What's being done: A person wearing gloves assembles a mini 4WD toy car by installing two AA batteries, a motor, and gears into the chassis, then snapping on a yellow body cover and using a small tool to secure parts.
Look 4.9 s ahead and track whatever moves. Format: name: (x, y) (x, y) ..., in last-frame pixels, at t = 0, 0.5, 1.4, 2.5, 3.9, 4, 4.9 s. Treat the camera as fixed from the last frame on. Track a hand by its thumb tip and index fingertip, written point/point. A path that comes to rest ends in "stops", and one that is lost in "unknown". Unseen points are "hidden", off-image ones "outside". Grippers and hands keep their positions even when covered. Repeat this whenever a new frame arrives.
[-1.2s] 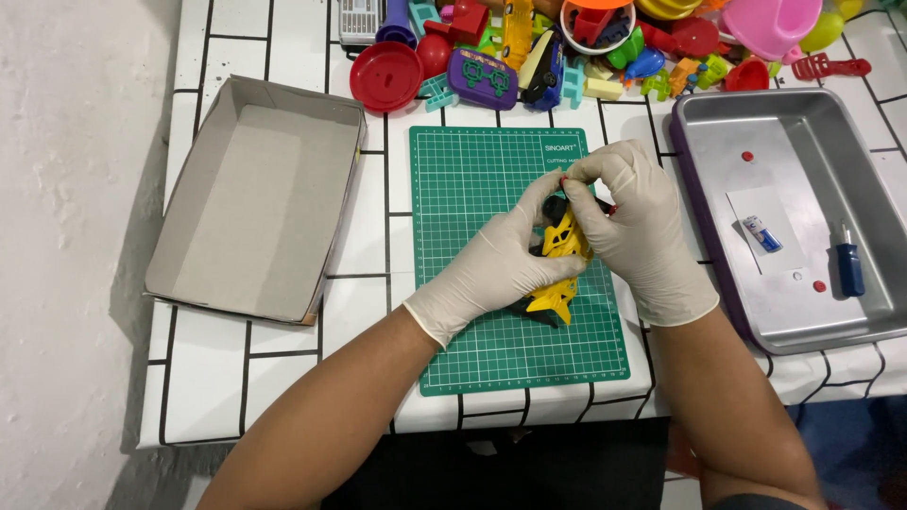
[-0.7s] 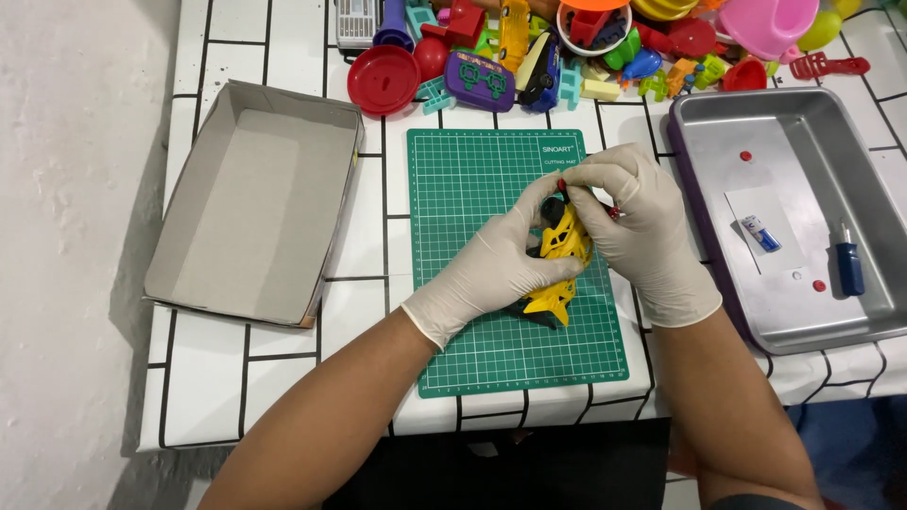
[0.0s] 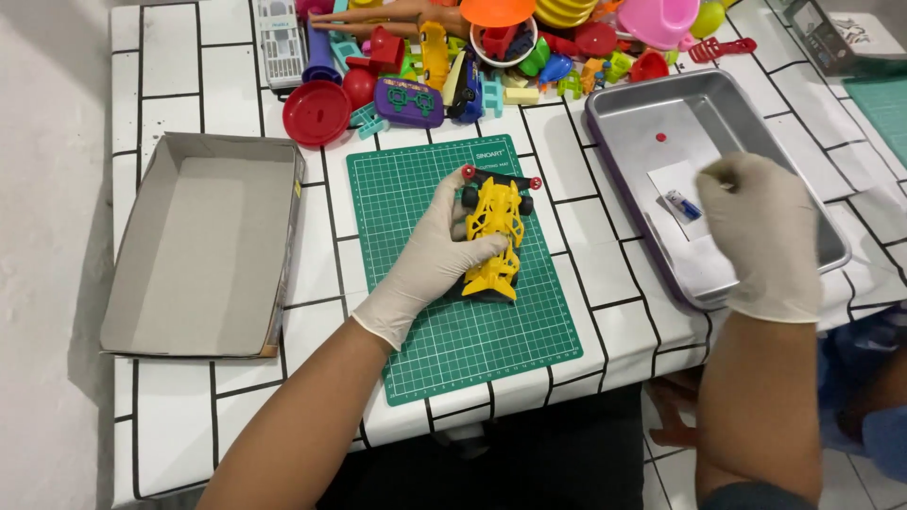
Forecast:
blue-handled screwdriver: (735, 198) (738, 184) (542, 124) (528, 126) (448, 138) stops
left hand: (504, 240)/(475, 169) (497, 228)/(468, 174) (495, 229)/(506, 210) (497, 231)/(508, 213) (510, 242)/(485, 169) stops
right hand: (709, 181)/(697, 185) (739, 201)/(740, 191) (560, 139)/(592, 97) (558, 139)/(572, 93) (502, 152)/(511, 112) stops

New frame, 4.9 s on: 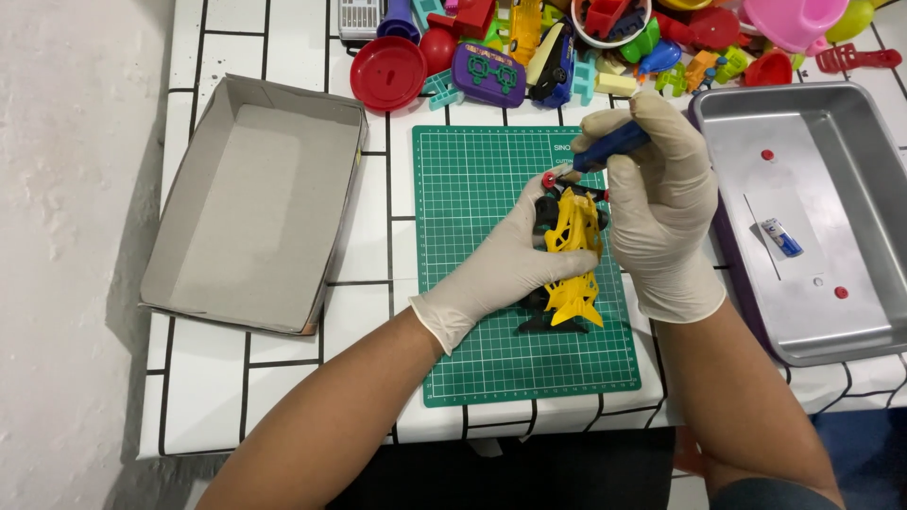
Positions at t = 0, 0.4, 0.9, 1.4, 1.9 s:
blue-handled screwdriver: (605, 147) (602, 151) (597, 144) (685, 127) (862, 251)
left hand: (593, 259)/(578, 171) (595, 259)/(579, 170) (594, 259)/(574, 174) (600, 263)/(587, 182) (597, 261)/(584, 202)
right hand: (619, 161)/(636, 108) (595, 163)/(628, 115) (590, 159)/(622, 104) (654, 135)/(718, 77) (893, 279)/(872, 250)

